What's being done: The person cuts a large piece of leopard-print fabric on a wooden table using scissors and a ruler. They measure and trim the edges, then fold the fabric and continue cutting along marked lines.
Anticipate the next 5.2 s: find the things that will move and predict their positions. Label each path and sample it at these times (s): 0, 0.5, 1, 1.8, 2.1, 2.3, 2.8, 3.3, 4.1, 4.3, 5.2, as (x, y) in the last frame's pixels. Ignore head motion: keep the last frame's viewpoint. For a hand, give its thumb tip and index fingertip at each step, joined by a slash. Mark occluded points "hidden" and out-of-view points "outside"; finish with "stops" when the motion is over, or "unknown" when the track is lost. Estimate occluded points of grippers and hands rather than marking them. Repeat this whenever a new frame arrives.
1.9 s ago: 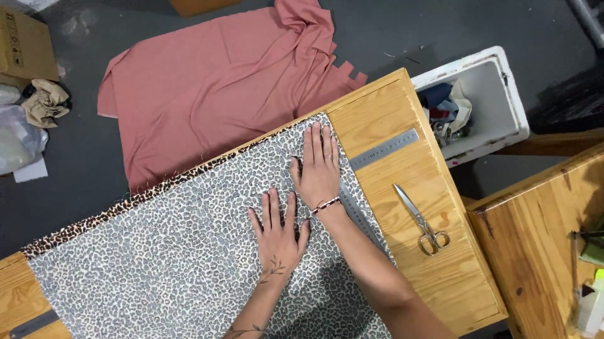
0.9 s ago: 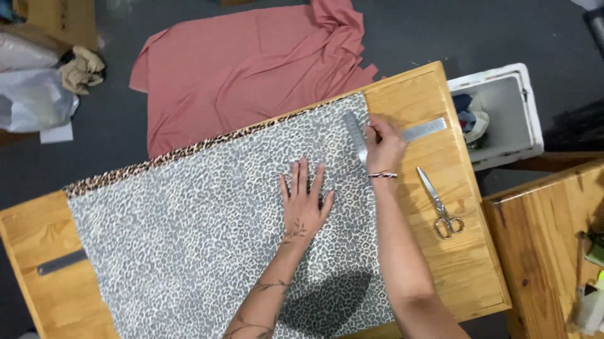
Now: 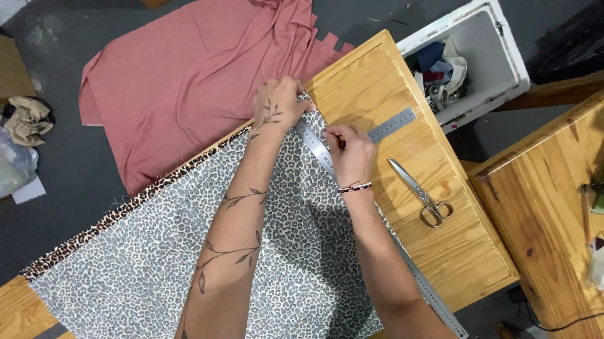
leopard-print fabric: (212, 245) (206, 248) (232, 244) stops
steel ruler: (389, 231) (388, 214) stops
translucent plastic pin box: (598, 266) (598, 266) (598, 266) (598, 266) (598, 266) (598, 266) (598, 266) (598, 266) (461, 249) (428, 258) (316, 272)
clear plastic pin box cover: hidden hidden hidden hidden hidden hidden hidden hidden (476, 238) (442, 247) (427, 247)
left hand: (311, 105)/(301, 99) (307, 108)/(300, 102) (296, 186)/(273, 153) (111, 294)/(70, 291) (120, 285)/(77, 282) (146, 251)/(108, 254) (326, 171)/(309, 147) (346, 182)/(318, 150) (468, 291)/(464, 251) (429, 274)/(427, 255) (300, 300)/(294, 285)
right hand: (324, 135)/(327, 133) (318, 137)/(320, 128) (299, 154)/(303, 119) (285, 165)/(302, 125) (289, 157)/(304, 132) (298, 149)/(308, 112) (315, 149)/(333, 103) (522, 242)/(527, 239) (472, 268)/(490, 257) (446, 288)/(464, 272) (348, 263)/(345, 249)

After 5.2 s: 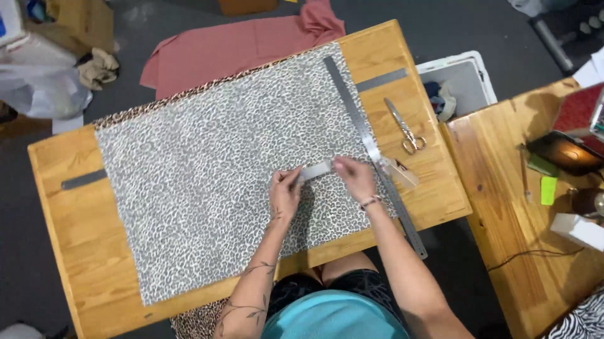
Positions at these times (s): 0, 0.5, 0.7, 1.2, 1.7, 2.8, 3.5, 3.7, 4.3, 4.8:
translucent plastic pin box: (314, 171) (271, 193) (268, 198) (272, 203) (280, 201) stops
left hand: (299, 181)/(298, 166) (259, 206)/(259, 192) (267, 208)/(258, 195) (264, 215)/(262, 201) (302, 150)/(296, 139) (325, 78)/(311, 63) (326, 79)/(309, 63) (327, 80)/(309, 63) (326, 82)/(310, 64) (327, 87)/(315, 64)
right hand: (341, 163)/(340, 157) (288, 185)/(285, 176) (278, 182)/(274, 179) (312, 172)/(310, 169) (333, 162)/(332, 161) (334, 67)/(334, 69) (332, 64)/(331, 64) (331, 65)/(329, 65) (324, 68)/(322, 65) (328, 68)/(330, 54)

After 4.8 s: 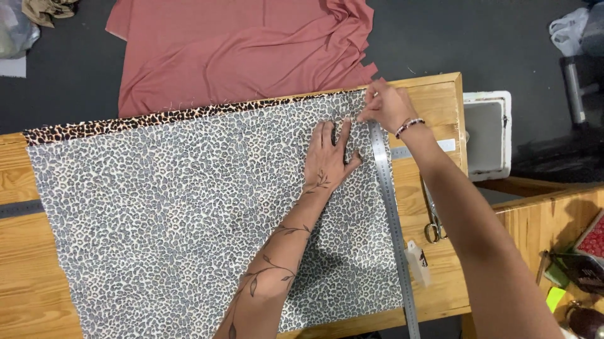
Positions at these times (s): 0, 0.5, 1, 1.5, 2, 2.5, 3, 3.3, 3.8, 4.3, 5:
leopard-print fabric: (223, 224) (223, 224) (223, 224) (223, 224) (223, 224) (223, 224) (237, 210) (223, 217) (222, 216) (214, 222) (218, 220)
left hand: (356, 151)/(348, 119) (304, 169)/(305, 142) (232, 262)/(225, 241) (252, 237)/(231, 212) (234, 198)/(214, 167) (104, 189)/(62, 167) (83, 163)/(70, 164) (58, 168)/(45, 168) (58, 167)/(62, 165) (72, 162)/(71, 158) (72, 183)/(61, 171)
right hand: (360, 120)/(368, 104) (346, 190)/(346, 186) (344, 238)/(355, 228) (362, 214)/(360, 207) (348, 154)/(348, 144) (287, 141)/(287, 142) (65, 162)/(58, 156) (84, 163)/(78, 157) (70, 162)/(69, 160) (55, 170)/(62, 151) (77, 148)/(78, 145)

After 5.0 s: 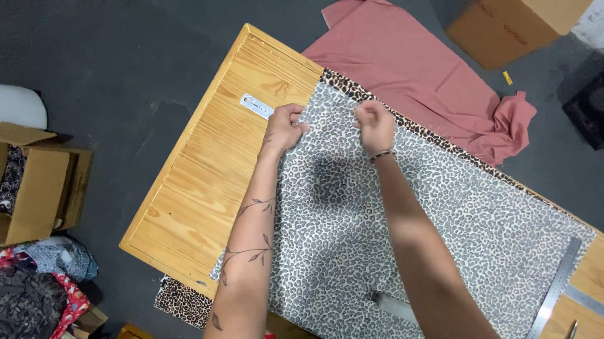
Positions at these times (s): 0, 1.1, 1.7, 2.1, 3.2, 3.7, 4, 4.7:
leopard-print fabric: (394, 237) (412, 245) (412, 245) (412, 245) (400, 258) (406, 253) (407, 257) (408, 259)
left hand: (307, 126)/(305, 112) (424, 184)/(418, 161) (422, 188)/(418, 159) (419, 193)/(421, 164) (304, 192)/(309, 189) (332, 188)/(330, 183) (357, 168)/(354, 168) (285, 192)/(283, 193)
right hand: (351, 112)/(354, 110) (422, 165)/(423, 162) (417, 162)/(416, 159) (419, 161)/(421, 156) (330, 148)/(357, 141) (353, 171)/(362, 175) (355, 172)/(362, 180) (348, 169)/(353, 182)

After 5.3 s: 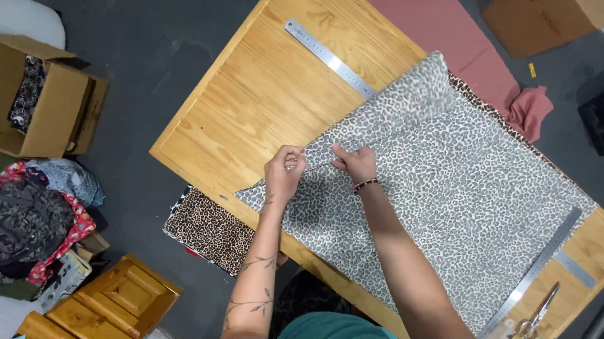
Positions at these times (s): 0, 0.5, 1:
left hand: (303, 156)/(302, 155) (307, 160)/(303, 156) (313, 156)/(312, 146)
right hand: (333, 145)/(349, 152) (319, 149)/(332, 161) (320, 153)/(329, 166)

